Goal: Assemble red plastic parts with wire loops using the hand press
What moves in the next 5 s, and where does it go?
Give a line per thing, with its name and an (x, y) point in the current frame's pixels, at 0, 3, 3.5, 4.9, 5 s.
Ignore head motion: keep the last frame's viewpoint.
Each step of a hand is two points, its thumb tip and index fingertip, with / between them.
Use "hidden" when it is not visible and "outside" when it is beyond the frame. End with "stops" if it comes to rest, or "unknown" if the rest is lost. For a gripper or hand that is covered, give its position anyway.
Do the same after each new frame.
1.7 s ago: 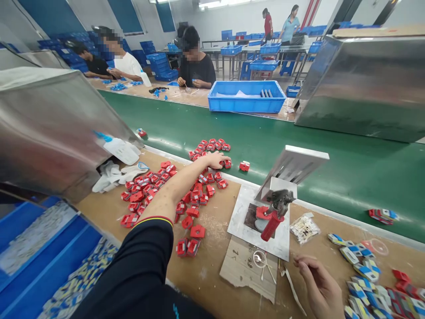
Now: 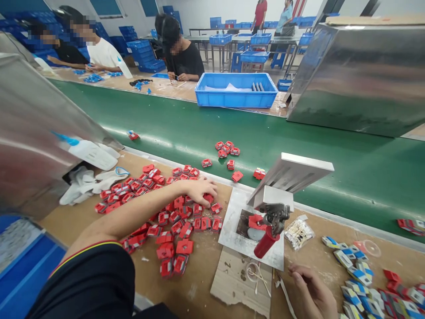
red plastic toy body: hidden (248, 279) (187, 309) (234, 263) (234, 263)
wooden cotton swab: (264, 283) hidden hidden (264, 268) (268, 270)
left hand: (207, 208)/(212, 206) (102, 228)/(128, 202) outside/(181, 276) (244, 281)/(236, 254) (244, 280)/(237, 255)
right hand: (294, 271)/(290, 275) (234, 256)/(231, 239) outside/(184, 286) (266, 270)/(271, 275) (269, 273)/(276, 276)

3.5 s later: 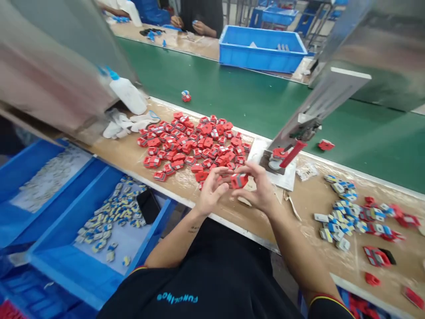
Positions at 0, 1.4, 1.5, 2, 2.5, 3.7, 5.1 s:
red plastic toy body: (239, 181) (260, 177) (260, 177) (264, 186) stops
left hand: (227, 184)/(228, 172) (268, 184)/(261, 173) (268, 185)/(261, 174) (272, 194)/(269, 183) (271, 194)/(269, 183) (267, 189)/(267, 180) (268, 190)/(269, 182)
right hand: (230, 191)/(243, 160) (281, 186)/(284, 189) (285, 184)/(289, 188) (283, 182)/(286, 188) (287, 183)/(291, 189) (289, 184)/(293, 190) (281, 187)/(285, 190)

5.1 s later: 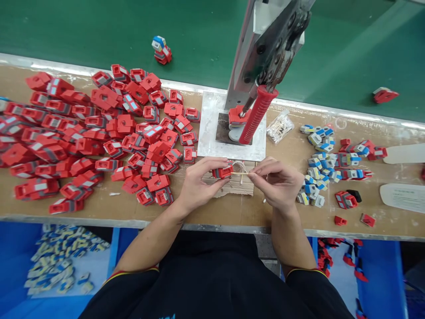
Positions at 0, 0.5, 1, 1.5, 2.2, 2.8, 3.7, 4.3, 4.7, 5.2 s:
red plastic toy body: (222, 172) (218, 169) (211, 164) (215, 167) (222, 169) (222, 168) (199, 162) hidden (281, 92) (186, 123)
white, blue and yellow toy head: hidden hidden hidden (305, 170) (239, 183) (229, 180) (206, 177) hidden (262, 133) (194, 138)
red toy assembly with blue and white head: (238, 115) (238, 115) (238, 115) (238, 115) (238, 115) (238, 115) (238, 115) (282, 93) (305, 81) hidden
left hand: (231, 178)/(230, 168) (228, 175)/(224, 162) (222, 175)/(212, 156) (227, 179)/(221, 160) (226, 180)/(223, 167) (233, 200)/(226, 171) (206, 184)/(224, 137) unknown
right hand: (246, 172)/(252, 179) (245, 175)/(246, 170) (309, 143)/(310, 139) (296, 176)/(302, 165) (236, 188)/(242, 176) (229, 185)/(235, 175) (252, 145)/(262, 120) unknown

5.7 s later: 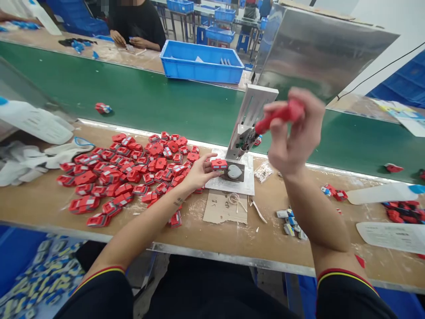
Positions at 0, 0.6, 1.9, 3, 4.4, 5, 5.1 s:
red-handled press lever: (253, 147) (279, 109) (242, 163) stops
red plastic toy body: (219, 164) (234, 160) stops
wooden cotton swab: (241, 205) (241, 205) (241, 205) (233, 200) (238, 196) (231, 197) (231, 197)
red plastic toy body: hidden hidden hidden (188, 186) (223, 196) stops
left hand: (222, 176)/(218, 158) (235, 169)/(237, 157) (233, 169)/(237, 159) (185, 189)/(192, 180) (229, 203)/(222, 193) (231, 207)/(223, 195) (231, 207)/(224, 195)

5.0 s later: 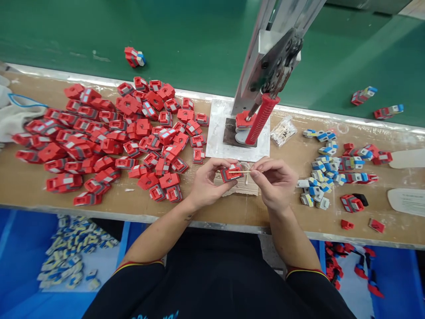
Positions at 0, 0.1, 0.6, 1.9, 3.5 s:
wooden cotton swab: (240, 172) (240, 172) (261, 166) (245, 170) (252, 178)
red plastic toy body: (231, 173) (231, 173) (228, 171) (227, 169) (235, 138)
left hand: (240, 183)/(230, 168) (240, 182)/(230, 168) (236, 178)/(228, 166) (232, 174)/(229, 166) (226, 141)/(242, 141)
right hand: (250, 170)/(255, 174) (249, 170)/(255, 173) (263, 164)/(269, 170) (250, 166)/(256, 171) (273, 33)/outside

